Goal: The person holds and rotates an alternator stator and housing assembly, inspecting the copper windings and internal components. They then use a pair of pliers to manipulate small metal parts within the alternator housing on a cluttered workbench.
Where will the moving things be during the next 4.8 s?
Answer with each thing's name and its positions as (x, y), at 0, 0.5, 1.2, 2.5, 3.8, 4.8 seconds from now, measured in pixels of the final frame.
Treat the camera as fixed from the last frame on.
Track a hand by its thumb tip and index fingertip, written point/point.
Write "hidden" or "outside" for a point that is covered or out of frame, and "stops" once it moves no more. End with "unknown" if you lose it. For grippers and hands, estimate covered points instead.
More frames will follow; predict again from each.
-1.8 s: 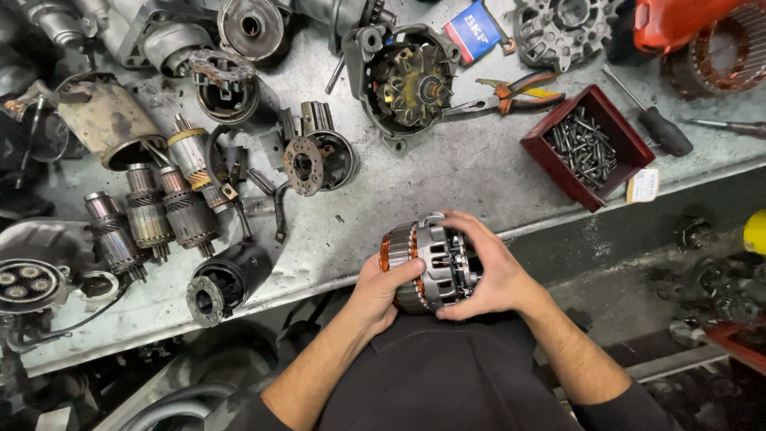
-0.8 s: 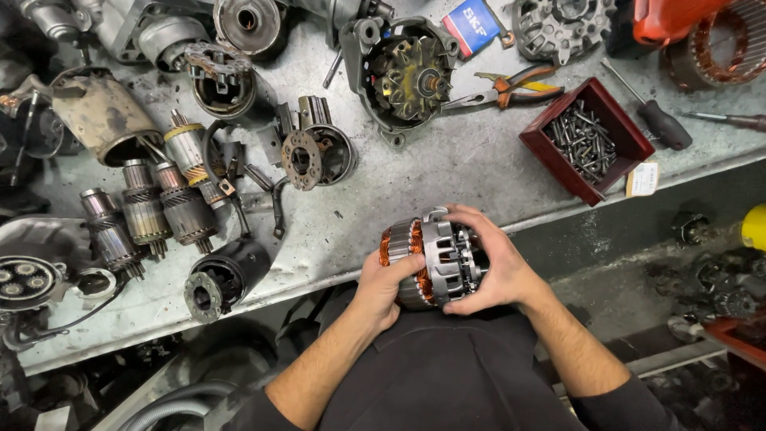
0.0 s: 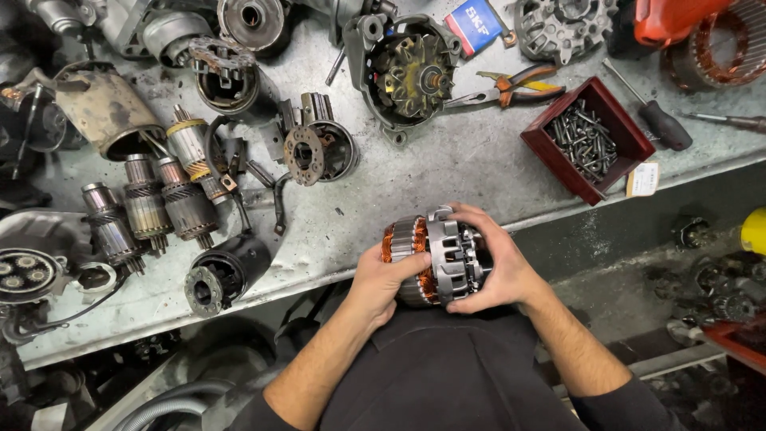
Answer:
left hand: (425, 255)/(425, 235) (430, 261)/(425, 239) (419, 265)/(420, 239) (403, 233)/(420, 227) (410, 232)/(424, 234) (397, 218)/(416, 230)
right hand: (453, 304)/(450, 216) (453, 308)/(451, 218) (448, 307)/(442, 222) (447, 317)/(460, 196) (433, 306)/(446, 204) (423, 298)/(412, 204)

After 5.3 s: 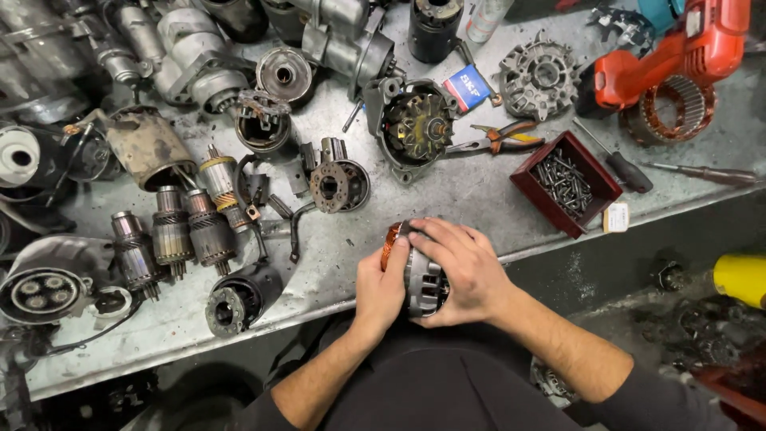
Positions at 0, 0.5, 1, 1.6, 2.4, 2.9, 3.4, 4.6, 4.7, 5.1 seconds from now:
alternator stator and housing assembly: (418, 272) (427, 280) (459, 268) (458, 269) (458, 265) (465, 277) (470, 278) (449, 288) stops
left hand: (401, 241)/(414, 249) (397, 252)/(418, 256) (418, 239)/(437, 226) (431, 234)/(439, 217) (392, 244)/(411, 214) (418, 271)/(437, 223) (436, 256)/(438, 224) (429, 283)/(430, 232) (425, 282)/(429, 232) (423, 290)/(435, 235)
right hand: (421, 315)/(414, 234) (482, 249)/(459, 187) (517, 267)/(462, 218) (487, 283)/(472, 226) (550, 271)/(488, 229) (499, 306)/(493, 233) (514, 296)/(486, 232) (500, 265)/(458, 244) stops

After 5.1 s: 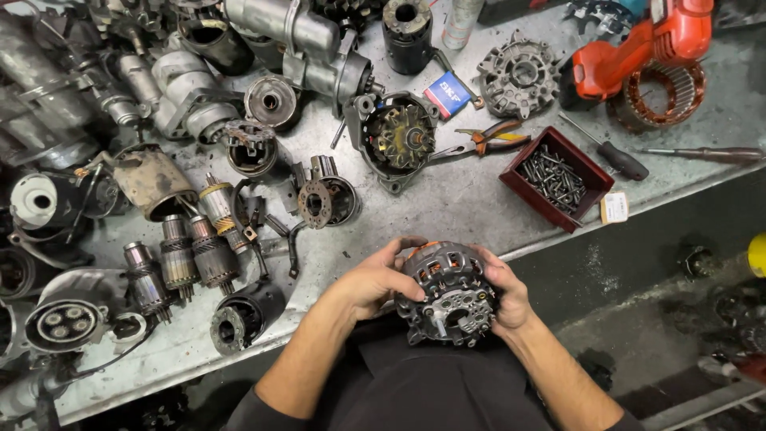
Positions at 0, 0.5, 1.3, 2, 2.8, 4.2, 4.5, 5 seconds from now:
alternator stator and housing assembly: (448, 295) (455, 287) (450, 309) (446, 282) (421, 334) (415, 301) (416, 316) (420, 317)
left hand: (418, 297)/(430, 242) (432, 314)/(437, 240) (422, 313)/(439, 301) (402, 288)/(420, 235) (404, 290)/(439, 280) (388, 250)/(412, 259) (395, 261)/(420, 269) (399, 266)/(428, 275)
right hand: (489, 269)/(453, 249) (507, 283)/(465, 241) (506, 293)/(452, 252) (484, 296)/(470, 235) (459, 355)/(417, 306) (447, 269)/(428, 260) (458, 288)/(430, 277) (446, 304)/(424, 291)

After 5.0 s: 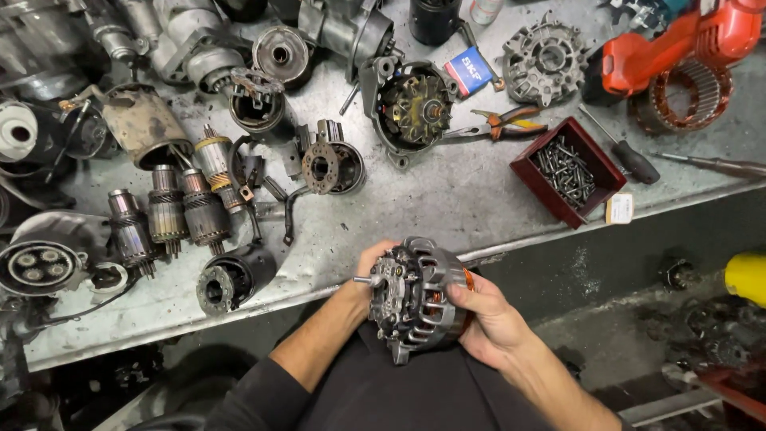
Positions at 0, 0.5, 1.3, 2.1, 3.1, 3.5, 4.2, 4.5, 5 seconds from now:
alternator stator and housing assembly: (418, 297) (416, 298) (411, 283) (408, 272) (460, 272) (446, 246) (449, 251) stops
left hand: (400, 245)/(429, 256) (389, 248)/(416, 255) (377, 253)/(410, 256) (369, 242)/(406, 240) (389, 259)/(426, 217) (399, 221)/(427, 221) (417, 239)/(432, 237) stops
right hand: (450, 285)/(426, 270) (447, 315)/(414, 271) (428, 316)/(409, 269) (447, 293)/(434, 240) (511, 297)/(488, 222) (447, 320)/(480, 210) (437, 303)/(482, 201) (431, 307)/(477, 213) (432, 309)/(480, 209)

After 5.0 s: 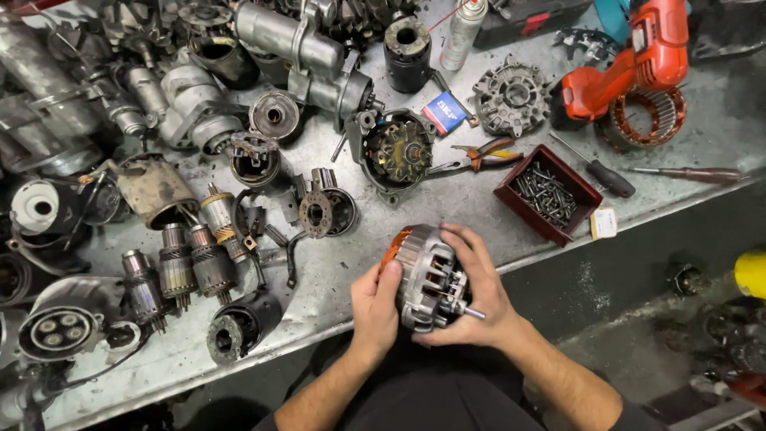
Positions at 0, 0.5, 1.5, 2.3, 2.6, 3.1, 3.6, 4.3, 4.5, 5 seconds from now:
alternator stator and housing assembly: (426, 278) (422, 277) (419, 284) (424, 253) (432, 254) (436, 248) (431, 251) (442, 244) (441, 240) (445, 237)
orange-handled long-nose pliers: (474, 159) (474, 159) (474, 159) (474, 159) (474, 159) (474, 159) (474, 159) (474, 159) (467, 154) (458, 154)
left hand: (396, 267)/(414, 265) (428, 309)/(411, 264) (408, 280)/(420, 268) (397, 266)/(403, 264) (405, 279)/(412, 277) (418, 280)/(400, 242) (423, 281)/(420, 206) (430, 281)/(418, 220) (441, 277)/(415, 221) (450, 275)/(415, 222)
right hand: (421, 333)/(452, 233) (428, 332)/(449, 229) (443, 295)/(424, 245) (424, 274)/(401, 244) (429, 287)/(406, 263) (451, 294)/(419, 268) (445, 278)/(420, 238) (498, 165)/(494, 132) (494, 176)/(481, 147) (473, 161)/(468, 142)

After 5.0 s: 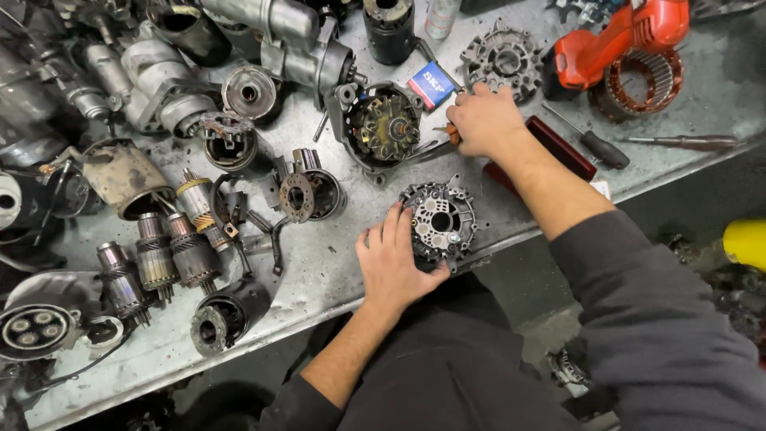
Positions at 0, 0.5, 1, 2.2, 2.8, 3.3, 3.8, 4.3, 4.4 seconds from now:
alternator stator and housing assembly: (437, 223) (430, 221) (437, 213) (439, 208) (437, 207) (436, 205) (439, 204) (432, 203) (432, 203)
orange-handled long-nose pliers: (452, 135) (523, 239) (497, 311) (479, 306) stops
left hand: (442, 262)/(406, 208) (444, 259)/(400, 214) (449, 252)/(402, 211) (453, 239)/(418, 203) (450, 236)/(416, 201) (450, 236)/(415, 201) (450, 238)/(417, 199) (447, 235)/(409, 196) (444, 235)/(412, 198)
right hand: (469, 143)/(463, 123) (513, 256)/(506, 254) (491, 316)/(468, 310) (472, 303)/(448, 303) (474, 300)/(449, 304) (474, 294)/(462, 309) stops

